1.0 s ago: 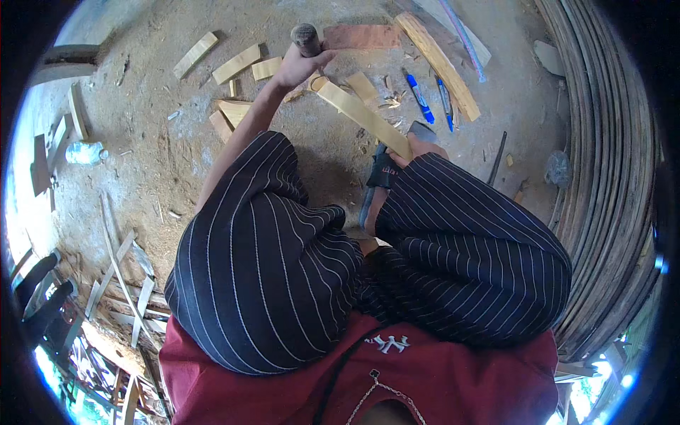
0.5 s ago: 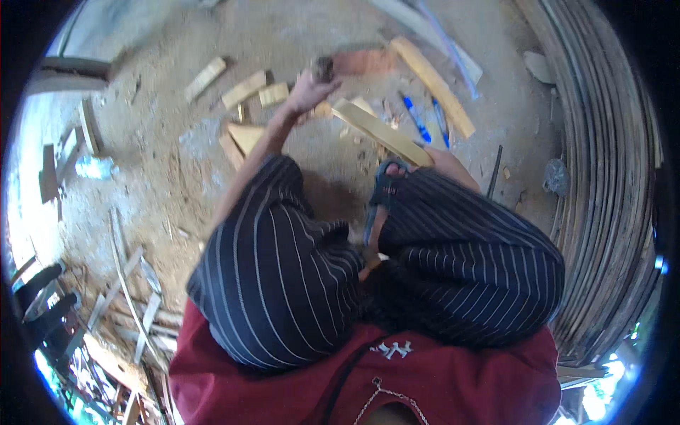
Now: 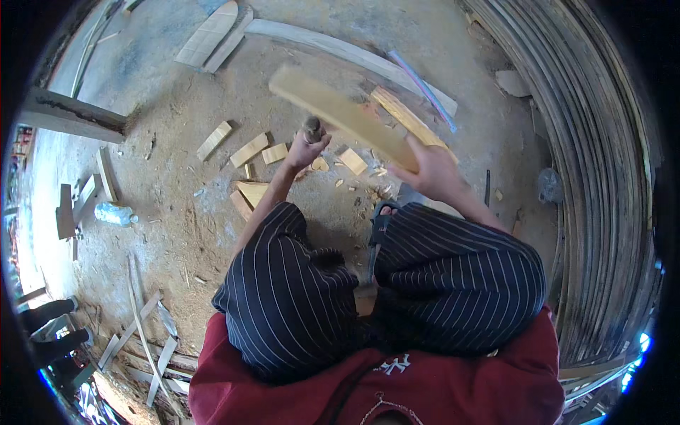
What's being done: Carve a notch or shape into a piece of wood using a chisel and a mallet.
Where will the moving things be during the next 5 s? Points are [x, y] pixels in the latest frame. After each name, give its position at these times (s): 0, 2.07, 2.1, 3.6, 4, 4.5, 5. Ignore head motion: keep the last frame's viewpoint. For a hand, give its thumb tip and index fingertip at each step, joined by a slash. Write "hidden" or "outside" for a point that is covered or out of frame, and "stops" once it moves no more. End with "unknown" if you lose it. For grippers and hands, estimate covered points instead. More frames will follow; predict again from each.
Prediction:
chisel with wooden handle: [312, 132] [312, 148] [313, 145] [307, 135] [308, 137] [312, 134] [316, 122]
long pale wooden plank (makeshift mallet): [348, 115] [351, 153] [353, 151] [377, 187] [376, 188] [439, 102] [349, 148]
right hand: [395, 164]/[405, 138] [395, 187]/[406, 164] [397, 189]/[409, 164] [407, 214]/[420, 201] [407, 215]/[421, 201] [430, 155]/[442, 143] [396, 181]/[403, 149]

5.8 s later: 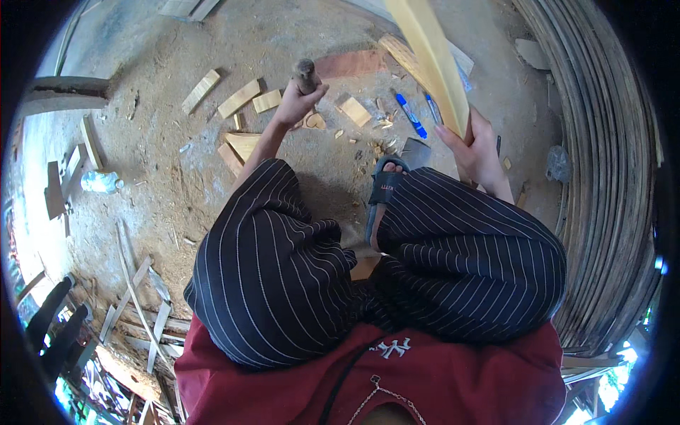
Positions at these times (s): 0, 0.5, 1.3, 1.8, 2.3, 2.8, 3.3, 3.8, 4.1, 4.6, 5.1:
chisel with wooden handle: [307, 80] [303, 78] [282, 80] [304, 75] [294, 78] [303, 76] [315, 78] [323, 84] [313, 92] [301, 85] [314, 99]
long pale wooden plank (makeshift mallet): [431, 55] [383, 138] [376, 139] [375, 140] [364, 141] [369, 141] [372, 141] [421, 79] [349, 84] [335, 30] [352, 92]
left hand: [329, 87]/[323, 92] [325, 80]/[319, 89] [296, 75]/[292, 87] [322, 80]/[315, 90] [320, 79]/[314, 91] [325, 80]/[318, 90] [332, 83]/[326, 93] [336, 89]/[328, 96] [336, 88]/[327, 97] [329, 86]/[322, 94] [336, 90]/[327, 99]
right hand: [436, 131]/[446, 108] [417, 173]/[427, 157] [408, 178]/[415, 164] [406, 179]/[414, 166] [401, 179]/[413, 169] [403, 180]/[415, 170] [403, 180]/[415, 169] [443, 146]/[447, 124] [420, 137]/[426, 103] [411, 130]/[421, 94] [406, 139]/[419, 110]

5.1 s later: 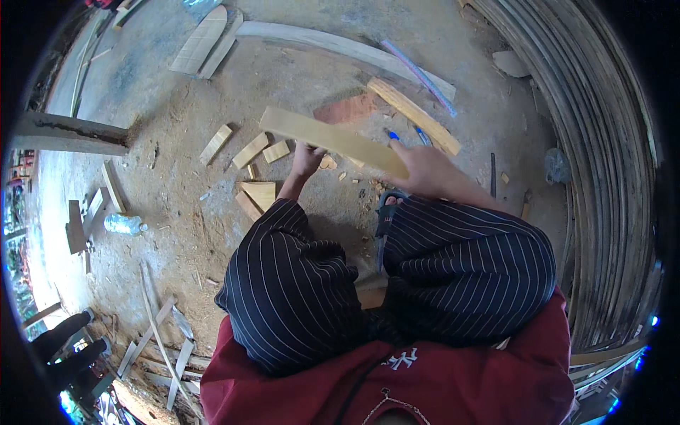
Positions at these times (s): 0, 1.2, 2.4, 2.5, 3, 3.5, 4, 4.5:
chisel with wooden handle: [311, 148] [315, 135] [313, 133] [314, 145] [314, 134] [308, 140] [301, 132] [282, 132]
long pale wooden plank (makeshift mallet): [338, 139] [353, 88] [408, 90] [338, 143] [411, 91] [340, 130] [378, 176] [370, 179]
left hand: [330, 137]/[323, 147] [326, 141]/[320, 148] [327, 138]/[321, 146] [328, 138]/[321, 149] [331, 140]/[326, 146] [325, 142]/[321, 147] [320, 135]/[318, 142] [300, 124]/[302, 134]
right hand: [388, 173]/[398, 145] [389, 169]/[398, 141] [395, 172]/[405, 135] [393, 181]/[403, 151] [401, 165]/[412, 135] [394, 174]/[405, 149] [423, 193]/[428, 181] [408, 208]/[419, 196]

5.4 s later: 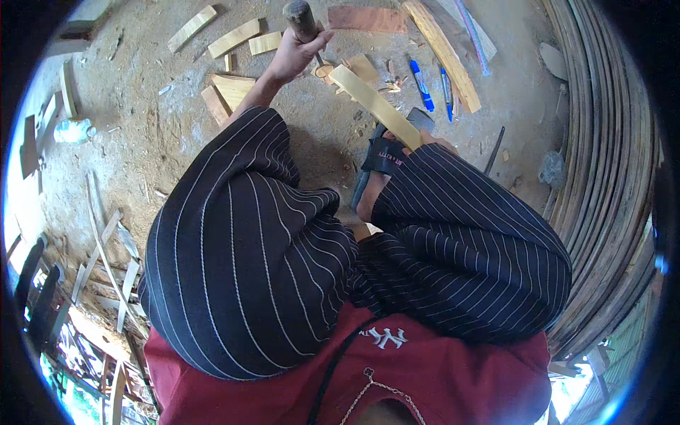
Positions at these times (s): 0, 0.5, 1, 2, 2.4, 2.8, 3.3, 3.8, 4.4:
chisel with wooden handle: [305, 30] [309, 29] [307, 29] [315, 33] [322, 36] [320, 35] [315, 51] [326, 37] [316, 30]
long pale wooden plank (makeshift mallet): [378, 105] [378, 106] [377, 105] [377, 103] [451, 30] outside [375, 53] outside outside
left hand: [327, 36]/[321, 46] [333, 36]/[326, 45] [332, 36]/[326, 45] [337, 43]/[329, 51] [339, 47]/[329, 53] [339, 44]/[331, 50] [348, 46]/[336, 52] [346, 48]/[334, 54] [342, 45]/[330, 51]
right hand: [404, 149]/[416, 142] [409, 148]/[422, 144] [406, 151]/[421, 141] [406, 152]/[417, 137] [469, 107]/[481, 83] [455, 109]/[470, 62] [441, 120]/[454, 71] [459, 107]/[474, 80] [438, 119]/[456, 83]

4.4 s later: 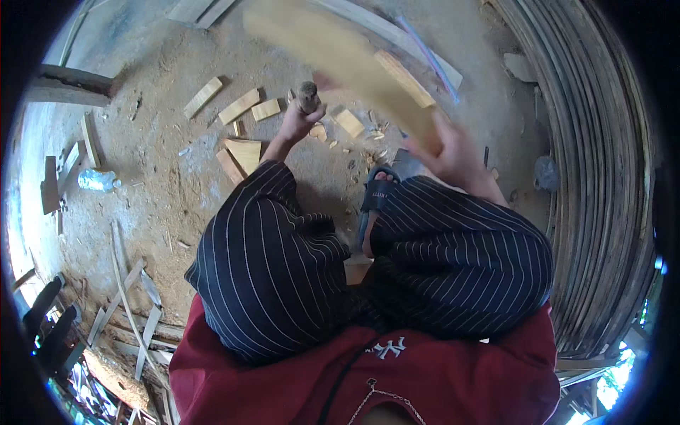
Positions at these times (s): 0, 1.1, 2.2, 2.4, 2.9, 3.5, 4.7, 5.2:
chisel with wooden handle: [308, 98] [311, 93] [299, 100] [301, 101] [285, 101] [269, 104] [304, 95] [314, 101]
long pale wooden plank (makeshift mallet): [348, 64] [338, 118] [394, 148] [367, 143] hidden hidden hidden hidden
left hand: [330, 109]/[322, 115] [335, 110]/[328, 114] [320, 101]/[315, 110] [322, 99]/[319, 110] [300, 90]/[297, 99] [269, 91]/[267, 99] [328, 99]/[321, 108] [332, 106]/[325, 113]
right hand: [404, 155]/[417, 122] [402, 158]/[412, 133] [434, 176]/[438, 164] [412, 181]/[416, 172] unknown

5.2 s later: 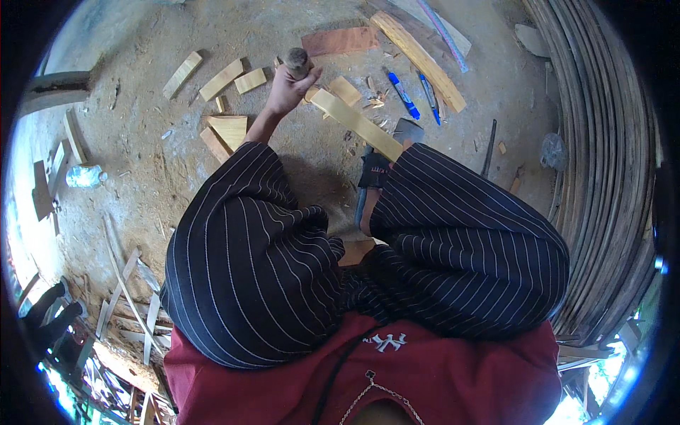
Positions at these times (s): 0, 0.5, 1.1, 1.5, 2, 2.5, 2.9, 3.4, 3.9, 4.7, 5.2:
chisel with wooden handle: [299, 65] [289, 62] [293, 80] [287, 84] [290, 77] [295, 65] [284, 76] [296, 65] [298, 80] [288, 59] [264, 58]
long pale wooden plank (makeshift mallet): hidden [415, 44] [344, 73] [322, 61] [341, 72] outside [330, 64] [399, 8] [324, 64] [371, 120] [352, 118]
left hand: [319, 70]/[312, 77] [311, 69]/[311, 73] [308, 71]/[311, 72] [311, 70]/[318, 67] [317, 72]/[320, 71] [316, 72]/[319, 70] [322, 77]/[322, 77] [318, 74]/[316, 77] [323, 76]/[317, 80] [312, 62]/[307, 68] [282, 53]/[280, 60]

